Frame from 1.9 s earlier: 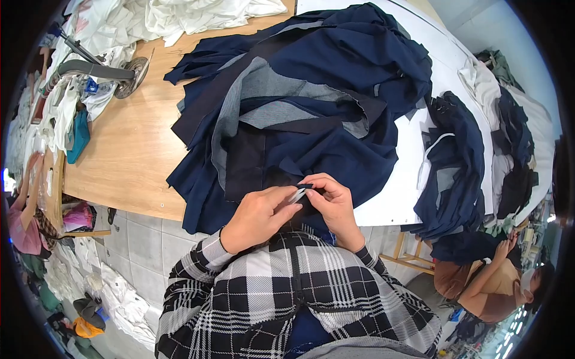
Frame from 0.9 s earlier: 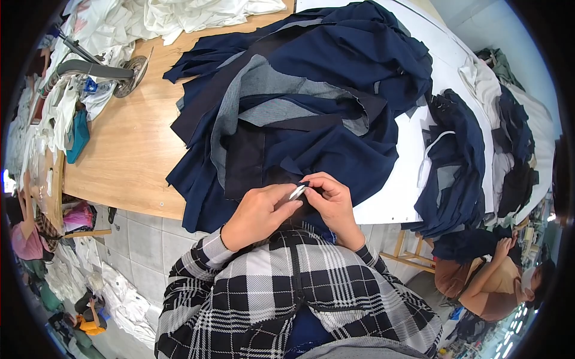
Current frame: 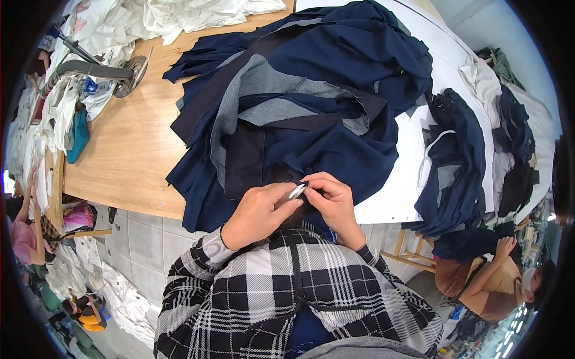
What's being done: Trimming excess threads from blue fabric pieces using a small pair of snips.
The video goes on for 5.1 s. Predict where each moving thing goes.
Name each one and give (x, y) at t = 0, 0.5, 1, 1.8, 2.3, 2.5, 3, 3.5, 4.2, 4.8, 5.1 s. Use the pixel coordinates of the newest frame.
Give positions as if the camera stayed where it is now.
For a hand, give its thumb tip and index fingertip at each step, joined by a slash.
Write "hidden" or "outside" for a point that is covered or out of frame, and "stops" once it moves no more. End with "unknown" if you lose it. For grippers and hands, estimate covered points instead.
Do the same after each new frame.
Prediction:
small thread snips with red handle: (295, 193) (296, 194) (295, 194) (268, 186) (275, 185) (274, 183) (268, 180) (300, 193) stops
left hand: (300, 203)/(297, 187) (299, 205)/(293, 189) (299, 205)/(289, 184) (289, 196)/(290, 169) (295, 194)/(290, 189) (294, 190)/(291, 185) (289, 188)/(284, 167) (303, 204)/(302, 186) stops

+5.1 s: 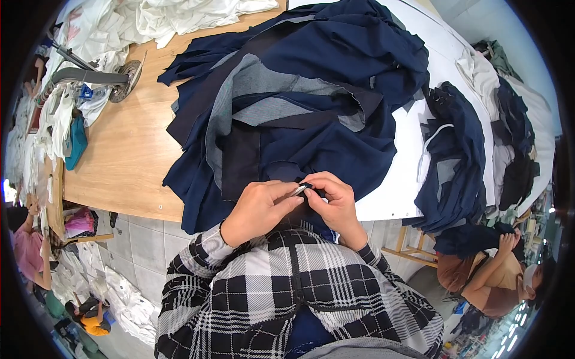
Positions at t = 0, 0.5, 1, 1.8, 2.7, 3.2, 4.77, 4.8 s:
small thread snips with red handle: (295, 191) (294, 193) (293, 193) (293, 192) (291, 188) (296, 189) (274, 178) (274, 178)
left hand: (299, 201)/(298, 189) (296, 203)/(296, 193) (296, 203)/(293, 193) (297, 204)/(295, 187) (301, 191)/(297, 184) (298, 192)/(295, 185) (294, 188)/(290, 183) (294, 187)/(290, 184)

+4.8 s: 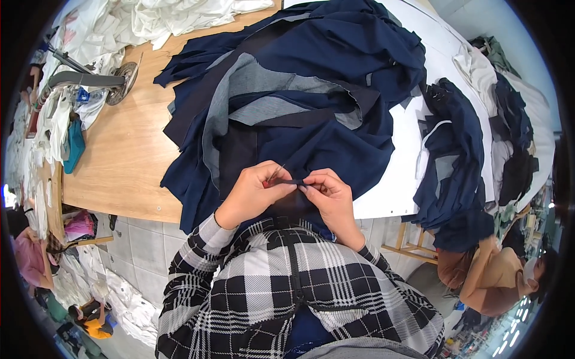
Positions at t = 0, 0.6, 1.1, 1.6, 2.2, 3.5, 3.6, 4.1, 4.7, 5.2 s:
small thread snips with red handle: (271, 178) (272, 167) (266, 166) (300, 193) stops
left hand: (291, 186)/(287, 183) (295, 180)/(289, 176) (286, 176)/(281, 150) (304, 208)/(297, 188) stops
right hand: (304, 187)/(305, 179) (301, 198)/(302, 196) (311, 191)/(312, 191) (313, 189)/(313, 186) stops

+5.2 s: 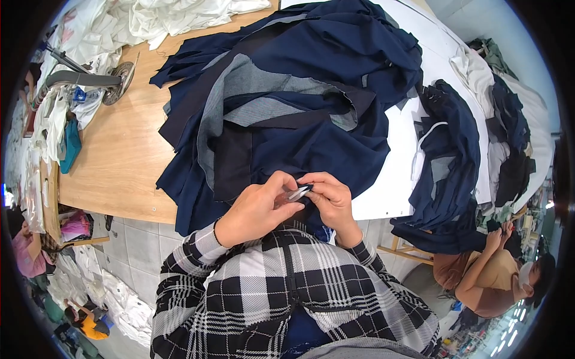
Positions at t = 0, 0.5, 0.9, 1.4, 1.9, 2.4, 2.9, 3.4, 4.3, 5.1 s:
small thread snips with red handle: (296, 194) (275, 182) (282, 178) (281, 173) (296, 193) (302, 193) (301, 193) (302, 192) (297, 195) (296, 192)
left hand: (299, 209)/(289, 189) (294, 193)/(292, 174) (298, 189)/(294, 183) (297, 186)/(298, 185) (298, 205)/(300, 180) (306, 206)/(303, 184) (306, 204)/(301, 189) (306, 204)/(300, 195) (303, 206)/(292, 186) (299, 201)/(289, 186)

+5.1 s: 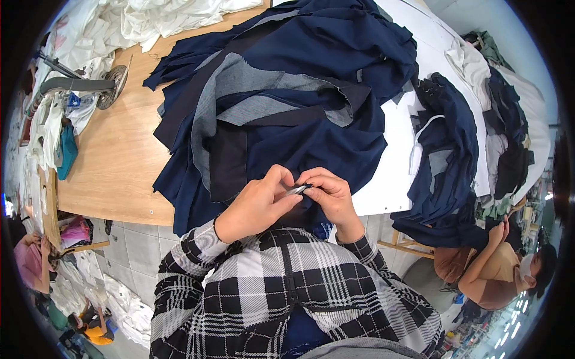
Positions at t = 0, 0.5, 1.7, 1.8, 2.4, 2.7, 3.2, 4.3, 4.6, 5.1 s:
small thread snips with red handle: (293, 190) (293, 190) (286, 178) (280, 173) (253, 170) (246, 165) (252, 178) (275, 168) (274, 162) (265, 155)
navy fabric piece with dark, grey-lined band: (290, 155) (291, 154) (294, 149) (293, 149) (277, 142) (279, 144) (281, 147) (284, 147) (288, 147) (289, 149)
left hand: (296, 199)/(286, 184) (295, 198)/(285, 183) (303, 192)/(289, 158) (291, 179)/(283, 149) (265, 179)/(275, 151) (267, 178)/(270, 146) (274, 181)/(277, 164) (290, 177)/(287, 168) (289, 169)/(287, 172) (282, 160)/(282, 164)
right hand: (305, 191)/(302, 186) (305, 191)/(301, 186) (319, 175)/(299, 176) (317, 176)/(301, 173) (285, 175)/(274, 165) (278, 179)/(273, 165) (292, 170)/(287, 169) (296, 180)/(294, 174) stops

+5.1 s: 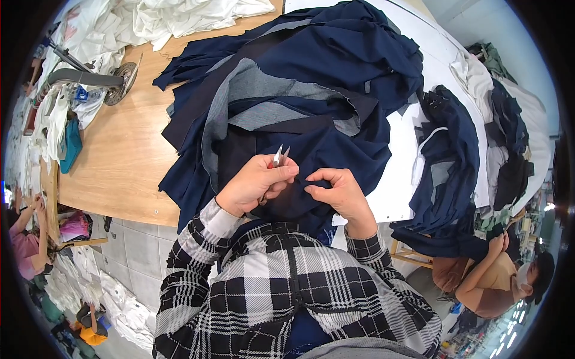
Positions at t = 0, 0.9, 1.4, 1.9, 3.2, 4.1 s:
small thread snips with red handle: (278, 161) (272, 171) (283, 165) (285, 181) (292, 188) (293, 188)
left hand: (294, 167)/(293, 171) (297, 185)/(297, 168) (300, 171)/(300, 170) (296, 183)/(300, 180) (302, 184)/(304, 186) (303, 185)/(306, 189)
right hand: (308, 189)/(306, 184) (314, 177)/(308, 174) (310, 181)/(305, 177) (319, 170)/(312, 166) (316, 178)/(309, 173) (317, 176)/(310, 169)

